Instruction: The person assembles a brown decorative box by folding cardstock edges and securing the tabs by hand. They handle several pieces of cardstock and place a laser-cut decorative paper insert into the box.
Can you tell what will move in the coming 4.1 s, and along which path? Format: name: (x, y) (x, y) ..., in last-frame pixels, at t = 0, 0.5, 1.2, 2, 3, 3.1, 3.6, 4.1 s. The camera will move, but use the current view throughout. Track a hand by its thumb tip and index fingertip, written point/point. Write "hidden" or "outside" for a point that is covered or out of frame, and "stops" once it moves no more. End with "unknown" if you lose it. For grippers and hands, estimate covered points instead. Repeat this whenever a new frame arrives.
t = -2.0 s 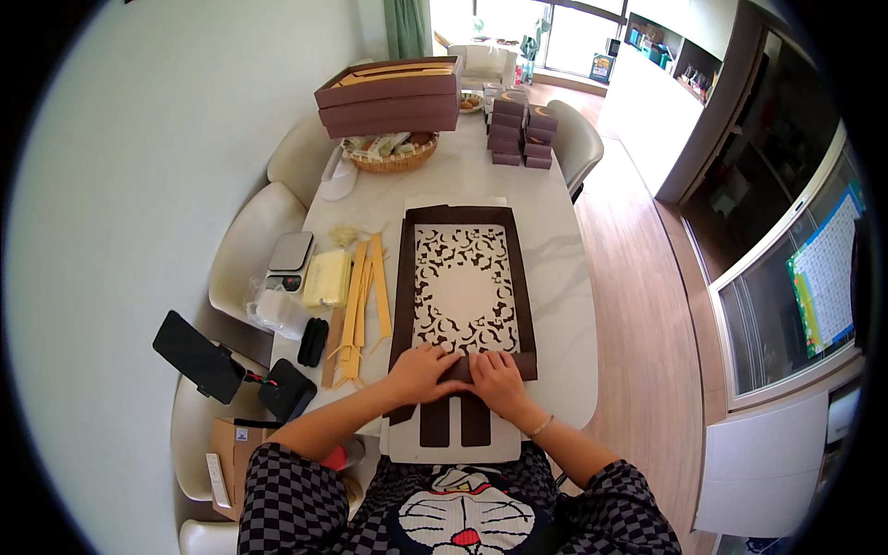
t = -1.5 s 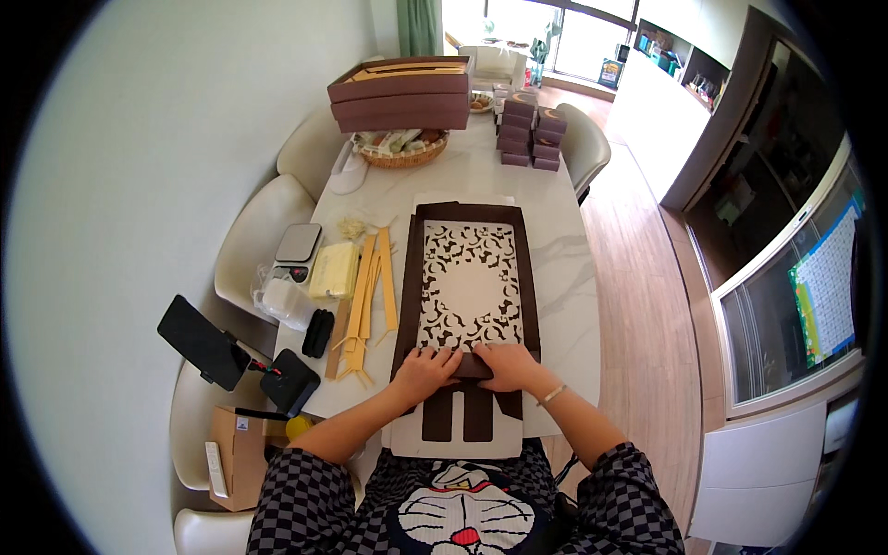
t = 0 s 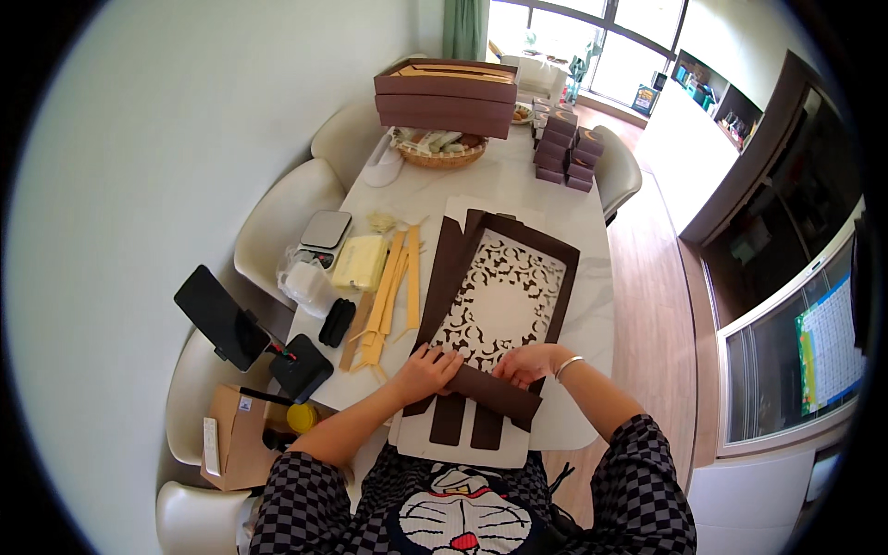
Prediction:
left hand: (448, 387)/(460, 356) (440, 394)/(460, 364) (437, 384)/(453, 367) (460, 412)/(476, 378) (459, 396)/(464, 363) (459, 396)/(463, 364) (470, 399)/(480, 373) (472, 396)/(472, 374)
right hand: (503, 380)/(493, 385) (495, 401)/(473, 399) (470, 397)/(460, 404) (470, 410)/(468, 409) (508, 414)/(509, 393) (504, 414)/(512, 397) (497, 407)/(502, 402) (477, 399)/(481, 390)

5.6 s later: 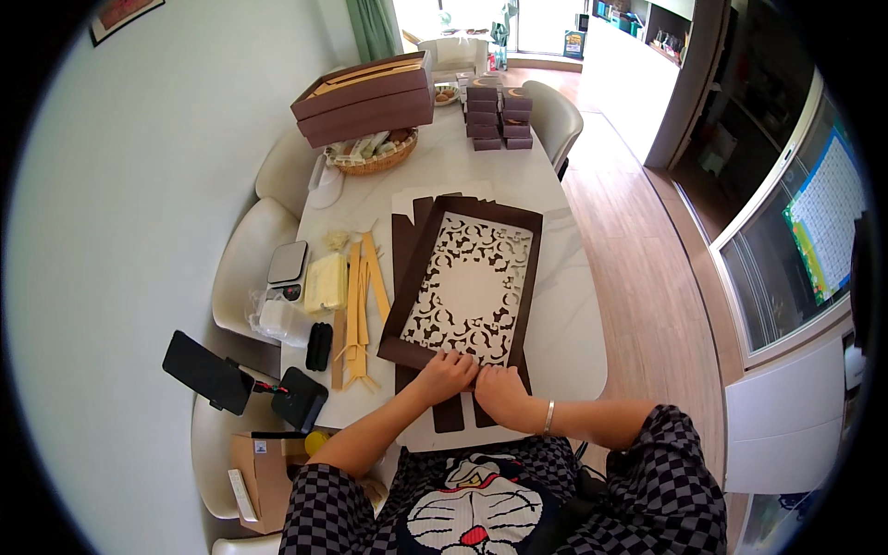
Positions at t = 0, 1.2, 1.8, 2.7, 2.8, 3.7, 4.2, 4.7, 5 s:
brown cardstock box with laser-cut patterned panel: (469, 290) (465, 292) (466, 292) (481, 283) (482, 283) (487, 283) (483, 285) stops
left hand: (466, 374)/(463, 367) (478, 391)/(472, 370) (476, 392)/(476, 387) (445, 378)/(445, 348) (444, 378)/(444, 349) (456, 380)/(431, 328) (466, 379)/(418, 338) stops
right hand: (491, 395)/(492, 384) (501, 390)/(504, 389) (503, 391)/(504, 390) (516, 371)/(516, 367) (493, 371)/(495, 363) (443, 366)/(439, 362) (449, 371)/(452, 370) (469, 346)/(464, 354) (477, 371)/(461, 375)

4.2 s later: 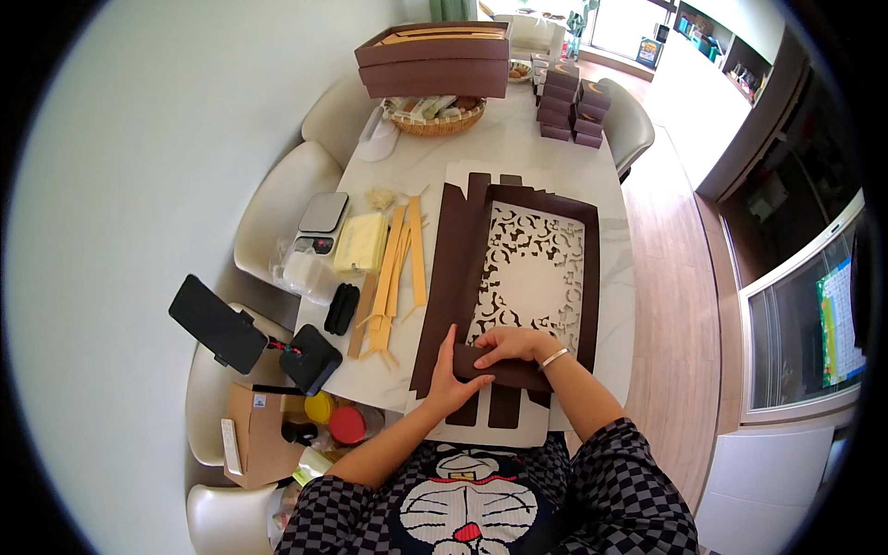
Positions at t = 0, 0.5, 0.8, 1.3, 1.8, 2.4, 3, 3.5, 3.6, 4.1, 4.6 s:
left hand: (491, 379)/(451, 326) (490, 375)/(452, 326) (492, 379)/(456, 328) (493, 382)/(456, 331) (492, 386)/(455, 335) (494, 375)/(482, 343) (483, 377)/(495, 359) (480, 379)/(488, 367) (487, 380)/(498, 368) (506, 385)/(509, 365) (506, 389)/(508, 363)
right hand: (476, 367)/(477, 365) (499, 343)/(492, 350) (504, 372)/(485, 372) (508, 390)/(493, 388) (503, 393)/(486, 391) (500, 355)/(510, 356) (509, 381)/(509, 360) (525, 381)/(529, 373) (528, 384)/(533, 377) (521, 391)/(525, 364) (519, 381)/(513, 376)

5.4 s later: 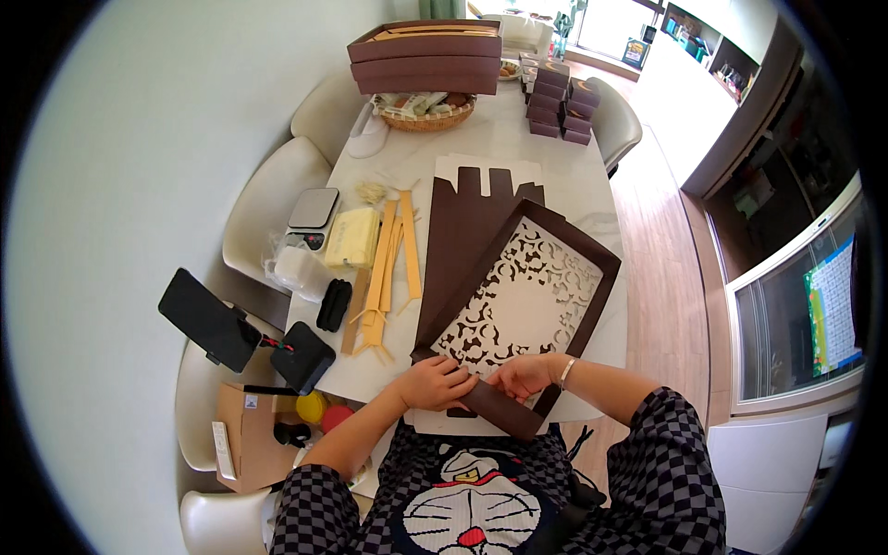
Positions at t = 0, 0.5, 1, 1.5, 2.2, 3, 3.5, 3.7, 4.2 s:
brown cardstock box with laser-cut patterned panel: (522, 312) (523, 329) (519, 323) (520, 313) (520, 291) (526, 281) (519, 276) stops
left hand: (463, 404)/(476, 378) (453, 408)/(469, 380) (454, 414)/(474, 383) (460, 397)/(480, 393) (500, 396)/(501, 389) (535, 377)/(531, 374) (547, 370)/(546, 365) (551, 370)/(550, 366) (554, 369)/(553, 365)
right hand: (499, 392)/(481, 397) (484, 413)/(467, 411) (481, 408)/(468, 409) (484, 386)/(474, 382) (526, 404)/(523, 399) (573, 376)/(577, 374) (598, 355)/(599, 351) (596, 348)/(599, 348) (591, 346)/(591, 351)

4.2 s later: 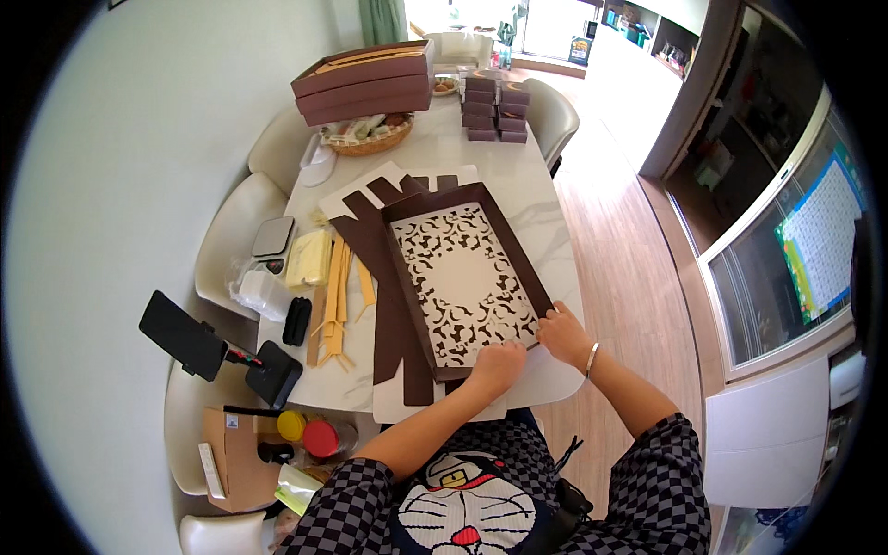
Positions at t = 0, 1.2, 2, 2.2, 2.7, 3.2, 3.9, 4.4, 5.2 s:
brown cardstock box with laser-cut patterned panel: (463, 277) (464, 274) (462, 277) (464, 278) (464, 279) (463, 276) (453, 277) (452, 287) (453, 292)
left hand: (512, 360)/(510, 357) (430, 385)/(430, 358) (418, 376)/(414, 365) (467, 384)/(461, 370) (458, 376)/(458, 367) (452, 376)/(455, 372) (420, 358)/(424, 347) (402, 361)/(407, 353) (381, 367)/(377, 342)
right hand: (547, 335)/(548, 340) (451, 379)/(450, 368) (523, 357)/(523, 354) (522, 363)/(526, 364) (524, 363)/(526, 364) (532, 370)/(527, 367) (453, 343)/(446, 338) (457, 349)/(452, 343) (404, 340)/(419, 343)

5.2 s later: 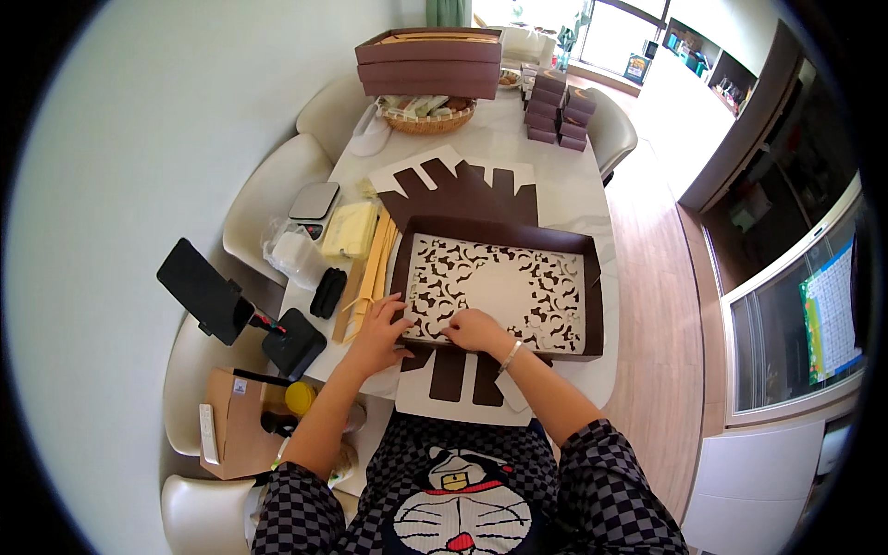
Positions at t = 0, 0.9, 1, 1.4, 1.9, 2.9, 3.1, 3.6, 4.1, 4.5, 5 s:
left hand: (411, 354)/(412, 329) (419, 363)/(411, 350) (420, 364)/(414, 350) (414, 367)/(412, 357) (423, 367)/(420, 344) (424, 369)/(424, 361) (427, 370)/(426, 363) (422, 369)/(426, 367) (441, 367)/(443, 359) (431, 357)/(433, 350) (439, 361)/(440, 345)
right hand: (438, 330)/(451, 336) (423, 341)/(426, 342) (422, 342)/(425, 343) (421, 350)/(426, 346) (448, 368)/(447, 357) (446, 353)/(454, 359) (449, 359)/(454, 359) (444, 363)/(452, 360) (478, 368)/(471, 362) (505, 368)/(503, 363) (516, 382)/(513, 376)

